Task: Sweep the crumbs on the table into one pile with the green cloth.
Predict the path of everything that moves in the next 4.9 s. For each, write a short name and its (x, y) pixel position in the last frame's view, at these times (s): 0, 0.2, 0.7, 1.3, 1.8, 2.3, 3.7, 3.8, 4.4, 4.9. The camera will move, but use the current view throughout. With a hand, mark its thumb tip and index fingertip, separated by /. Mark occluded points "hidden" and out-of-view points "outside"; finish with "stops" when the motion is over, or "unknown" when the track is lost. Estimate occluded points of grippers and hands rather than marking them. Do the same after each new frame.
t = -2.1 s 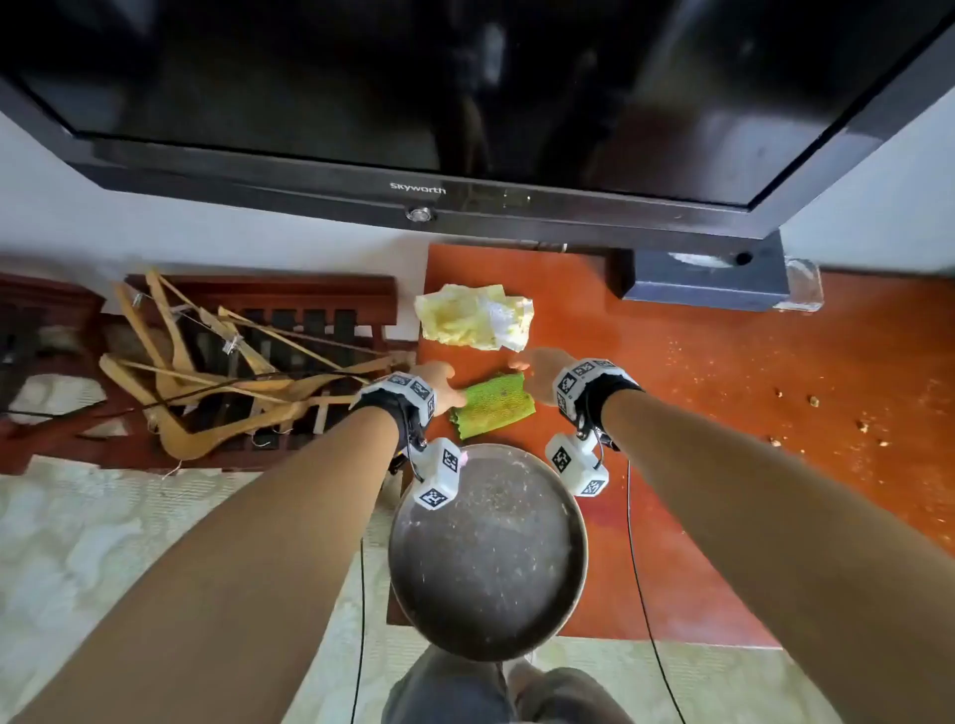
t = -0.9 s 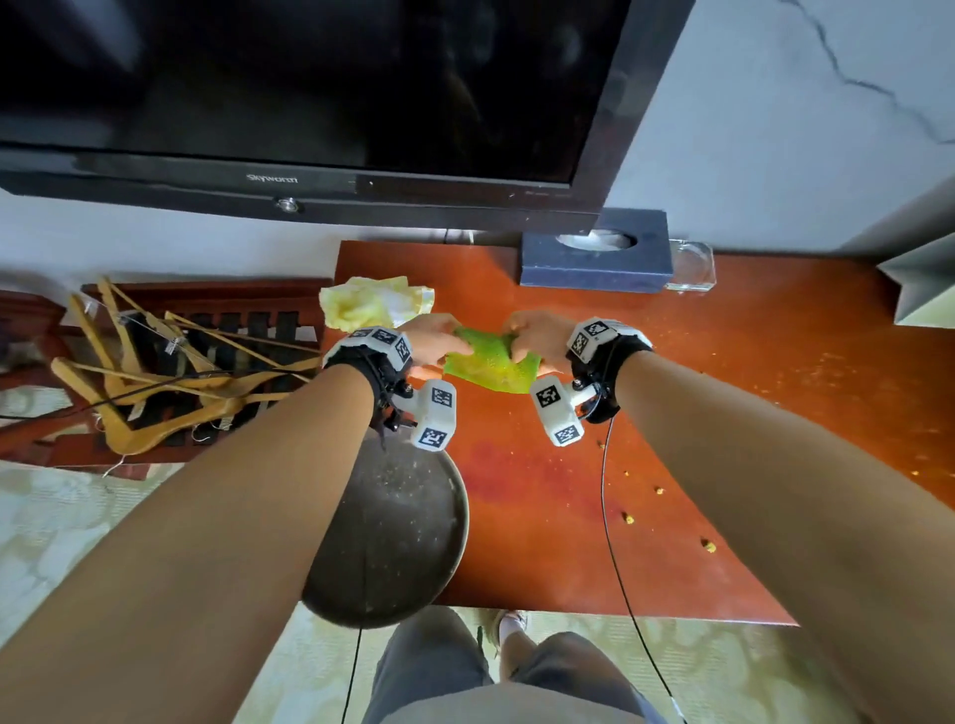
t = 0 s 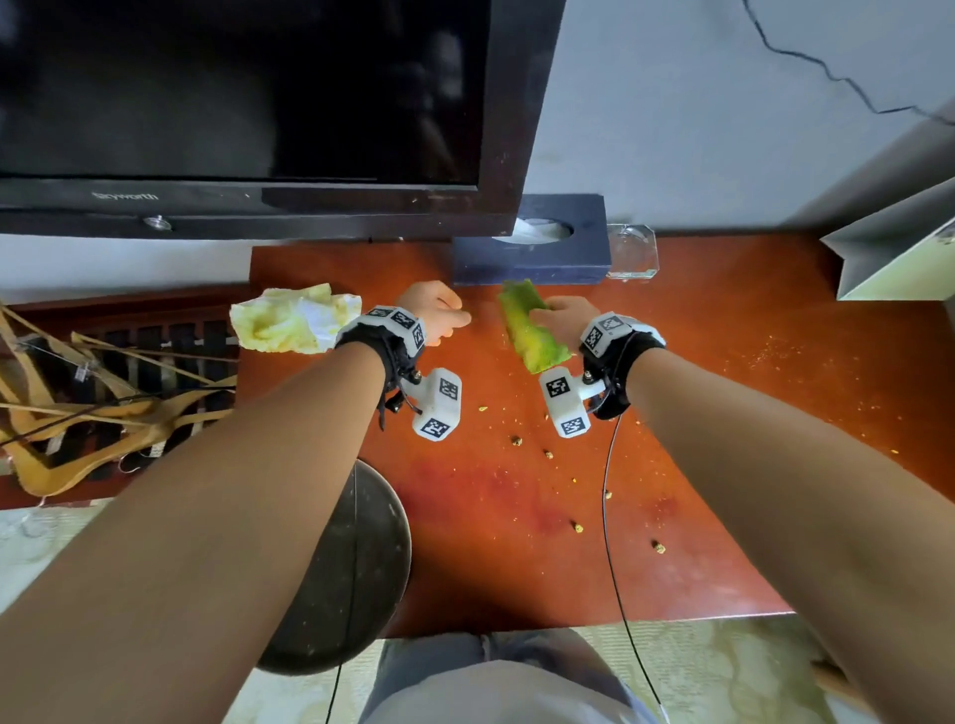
green cloth: (531, 327) (556, 318) (561, 302) (478, 371) (475, 319) (481, 396) (471, 381) (490, 348) (473, 457) (554, 383)
yellow-brown crumbs: (575, 475) (575, 475) (575, 475) (562, 447) (564, 460) (550, 473) (566, 485) (566, 485) (625, 472) (602, 474)
left hand: (468, 318)/(461, 308) (434, 318)/(434, 313) (424, 394)/(406, 316) (424, 396)/(409, 314) (423, 398)/(407, 317) (402, 406)/(392, 351) (404, 453)/(386, 373) (417, 454)/(404, 368) (416, 449)/(413, 364) (475, 410)/(473, 350)
right hand: (534, 314)/(534, 322) (560, 298)/(562, 318) (553, 293)/(565, 300) (491, 365)/(473, 365) (482, 314)/(474, 310) (479, 380)/(467, 383) (480, 366)/(458, 369) (512, 348)/(482, 340) (490, 437)/(461, 450) (565, 375)/(547, 365)

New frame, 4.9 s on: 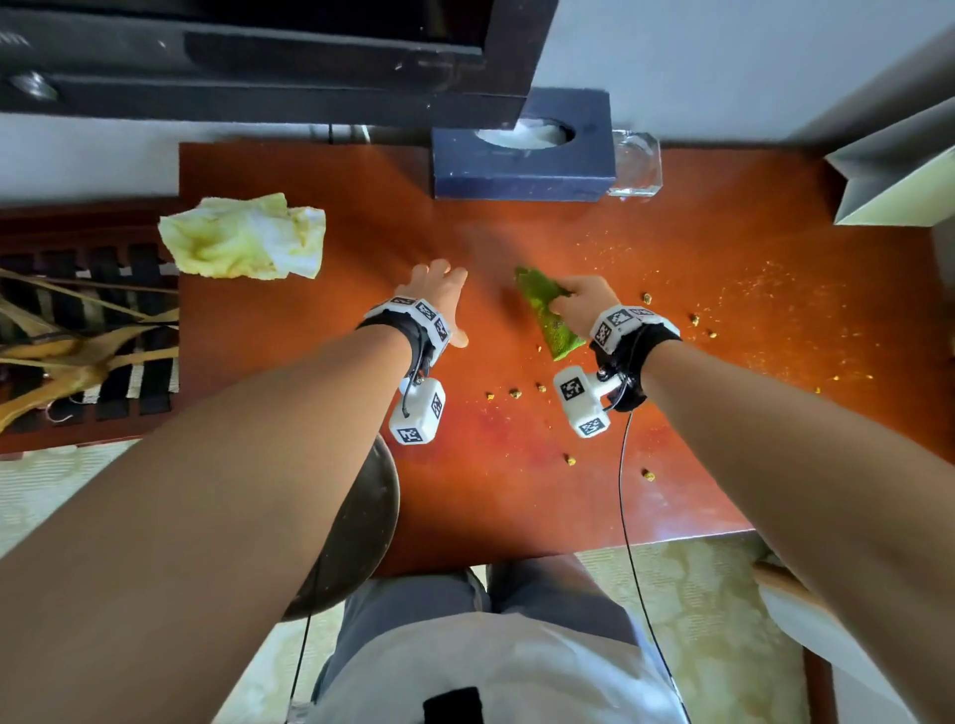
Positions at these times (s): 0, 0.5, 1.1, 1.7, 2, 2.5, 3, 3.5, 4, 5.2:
green cloth: (548, 312) (656, 246) (590, 237) (588, 237) (541, 292) (580, 316) (650, 263) (600, 369) (697, 302) (701, 263)
yellow-brown crumbs: (597, 440) (597, 440) (597, 440) (597, 440) (582, 404) (591, 403) (591, 403) (617, 410) stops
left hand: (462, 343)/(457, 276) (508, 319)/(498, 237) (507, 329)/(491, 238) (506, 332)/(488, 246) (506, 336)/(489, 246) (522, 318)/(510, 256) (554, 334)/(547, 250) (558, 333)/(554, 263) (604, 323)/(603, 264) (643, 327)/(641, 248)
right hand: (560, 303)/(540, 292) (675, 244)/(660, 228) (594, 231)/(581, 228) (591, 232)/(583, 230) (555, 284)/(531, 280) (594, 303)/(569, 304) (663, 265)/(641, 254) (630, 348)/(591, 351) (715, 296)/(695, 274) (722, 258)/(694, 250)

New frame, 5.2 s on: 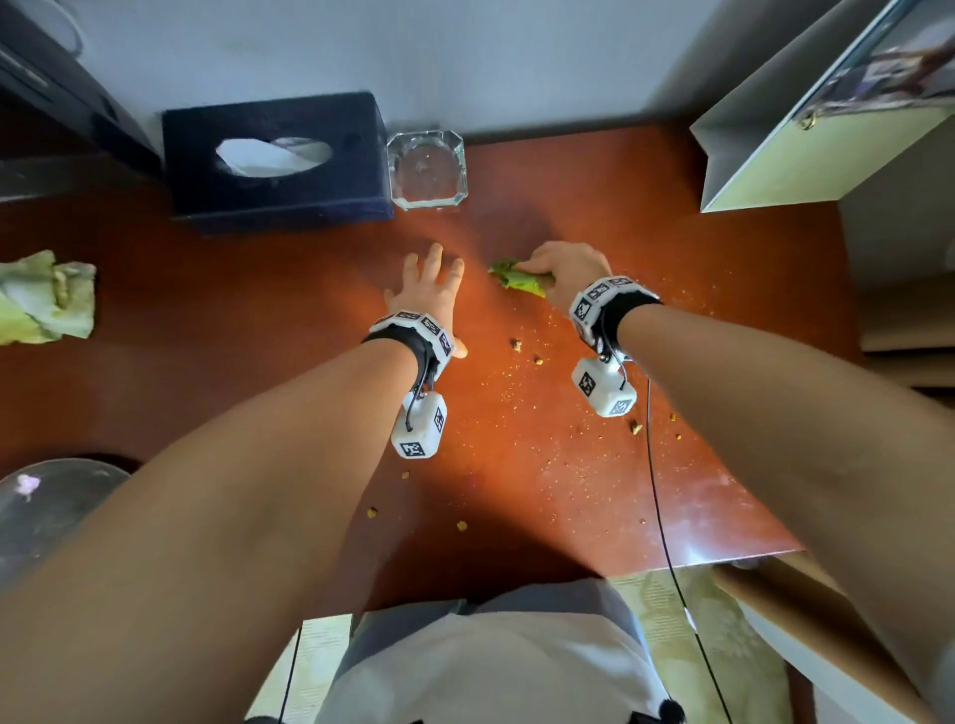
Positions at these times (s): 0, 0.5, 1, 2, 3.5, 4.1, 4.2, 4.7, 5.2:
green cloth: (521, 278) (533, 344) (676, 258) (600, 339) (769, 335) (700, 353) (678, 385) (816, 399) (704, 413)
yellow-brown crumbs: (530, 411) (524, 415) (563, 420) (574, 421) (629, 437) (628, 436) (628, 437) (630, 448) (618, 445)
left hand: (458, 357)/(456, 265) (465, 335)/(463, 261) (535, 325)/(532, 247) (553, 325)/(538, 243) (644, 327)/(648, 254) (649, 333)/(649, 255) (650, 333)/(650, 256) (674, 362)/(691, 292) (671, 362)/(693, 292)
right hand: (541, 271)/(513, 263) (555, 330)/(521, 327) (705, 259)/(684, 236) (614, 329)/(586, 320) (789, 340)/(778, 310) (716, 359)/(700, 340) (690, 390)/(666, 373) (834, 423)/(826, 391) (730, 432)/(705, 405)

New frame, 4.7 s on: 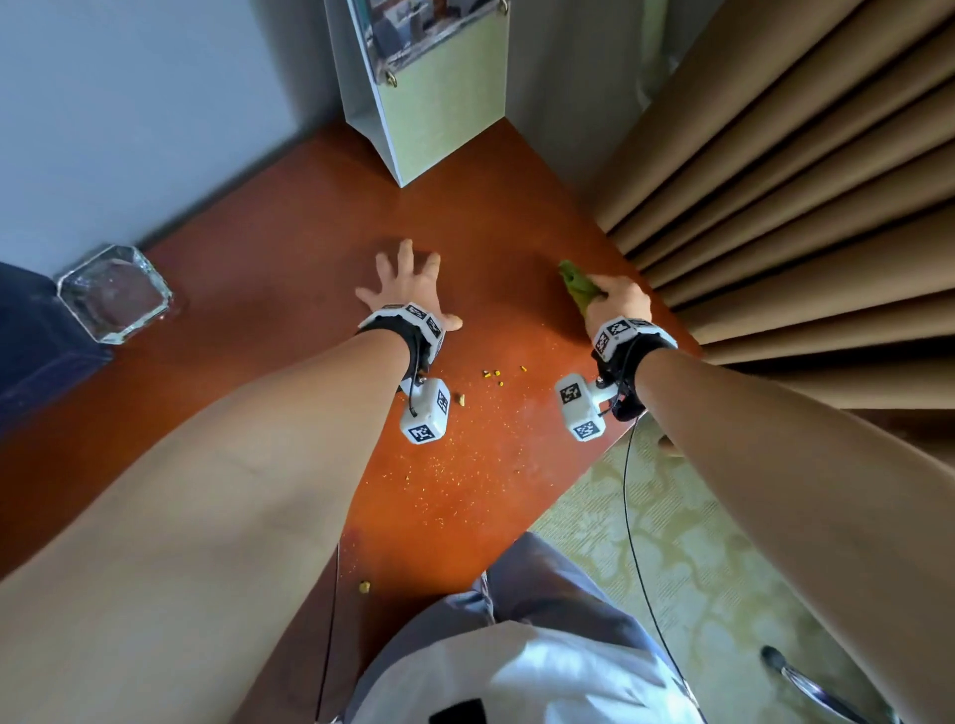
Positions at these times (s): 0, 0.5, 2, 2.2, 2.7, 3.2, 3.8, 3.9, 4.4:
green cloth: (579, 287) (506, 352) (547, 377) (523, 344) (443, 314) (436, 375) (504, 350) (480, 378) (515, 387)
yellow-brown crumbs: (470, 418) (465, 420) (454, 428) (454, 428) (454, 428) (449, 441) (461, 439) (461, 443) (449, 472)
left hand: (457, 326)/(435, 259) (455, 326)/(436, 258) (449, 332)/(445, 284) (405, 330)/(394, 278) (369, 356)/(348, 287) (376, 351)/(353, 291) (423, 357)/(405, 284) (422, 356)/(406, 287) (429, 375)/(426, 317)
right hand: (600, 298)/(583, 275) (533, 355)/(502, 345) (556, 361)/(538, 354) (540, 333)/(513, 319) (466, 316)/(436, 306) (457, 357)/(426, 356) (534, 348)/(506, 335) (508, 372)/(479, 362) (541, 386)/(507, 371)

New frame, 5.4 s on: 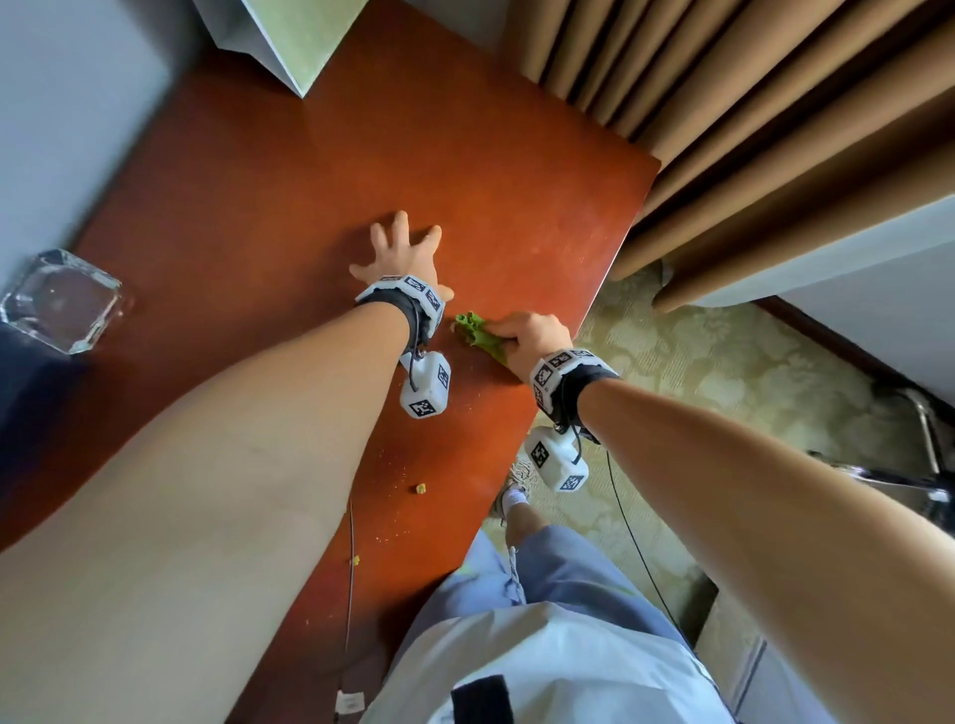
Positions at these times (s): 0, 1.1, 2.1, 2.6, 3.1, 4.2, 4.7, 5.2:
green cloth: (480, 336) (457, 320) (388, 356) (349, 269) (336, 414) (403, 389) (515, 326) (417, 415)
yellow-brown crumbs: (425, 448) (413, 440) (366, 437) (345, 452) (361, 488) (386, 457) (406, 475) (404, 494)
left hand: (447, 298)/(437, 234) (391, 293)/(380, 246) (293, 343)/(248, 294) (275, 383)/(223, 334) (270, 381)/(228, 338) (359, 370)/(329, 302) (397, 372)/(374, 302) (384, 377)/(368, 310)
right hand: (506, 337)/(480, 327) (475, 308)/(443, 305) (413, 341)/(382, 350) (379, 274)/(351, 260) (348, 381)/(320, 404) (426, 377)/(395, 378) (536, 332)/(511, 319) (443, 414)/(414, 400)

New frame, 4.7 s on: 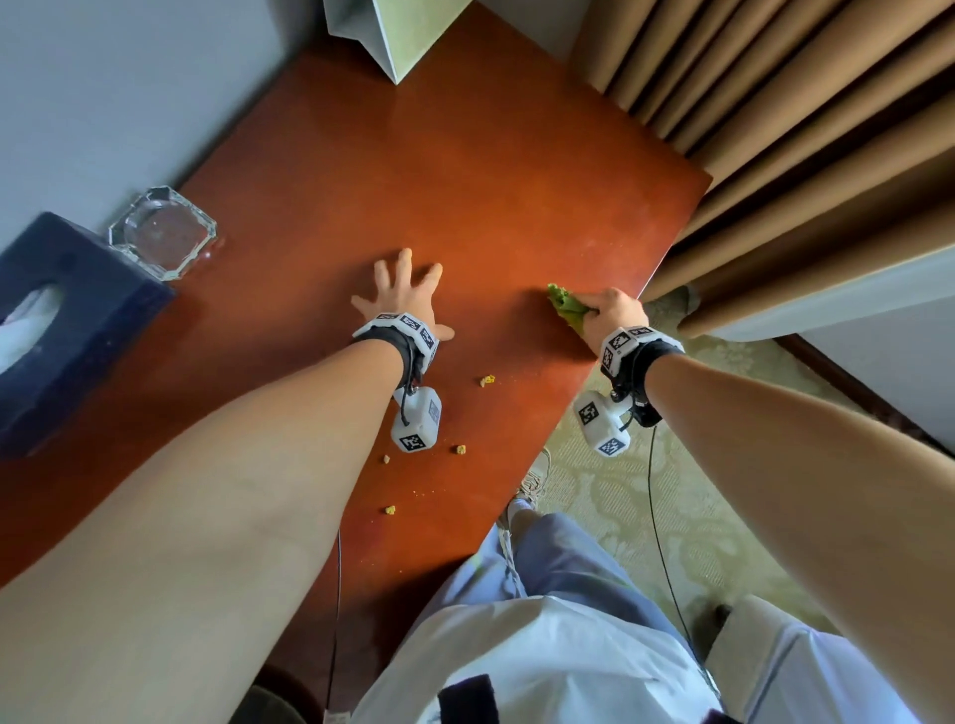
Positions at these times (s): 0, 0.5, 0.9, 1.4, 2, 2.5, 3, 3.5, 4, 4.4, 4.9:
green cloth: (567, 306) (467, 378) (471, 358) (414, 301) (392, 402) (348, 334) (358, 448) (289, 420) (232, 439) (262, 493) (279, 500)
yellow-brown crumbs: (448, 436) (446, 450) (412, 423) (412, 423) (401, 441) (382, 447) (401, 460) (383, 455) (383, 455) (373, 472) (367, 503)
left hand: (451, 336)/(438, 269) (439, 339)/(431, 276) (385, 337)/(372, 286) (327, 378)/(283, 333) (339, 385)/(288, 333) (297, 415)/(237, 372) (293, 419)/(233, 375) (225, 524)/(166, 494) (223, 571)/(157, 556) (242, 562)/(164, 542) (232, 609)/(156, 597)
right hand: (587, 313)/(563, 300) (492, 379)/(465, 363) (481, 343)/(454, 338) (440, 296)/(407, 294) (408, 381)/(380, 393) (375, 320)/(337, 325) (365, 416)/(345, 442) (287, 401)/(261, 412) (251, 415)/(223, 431) (258, 471)/(247, 488) (260, 487)/(250, 499)

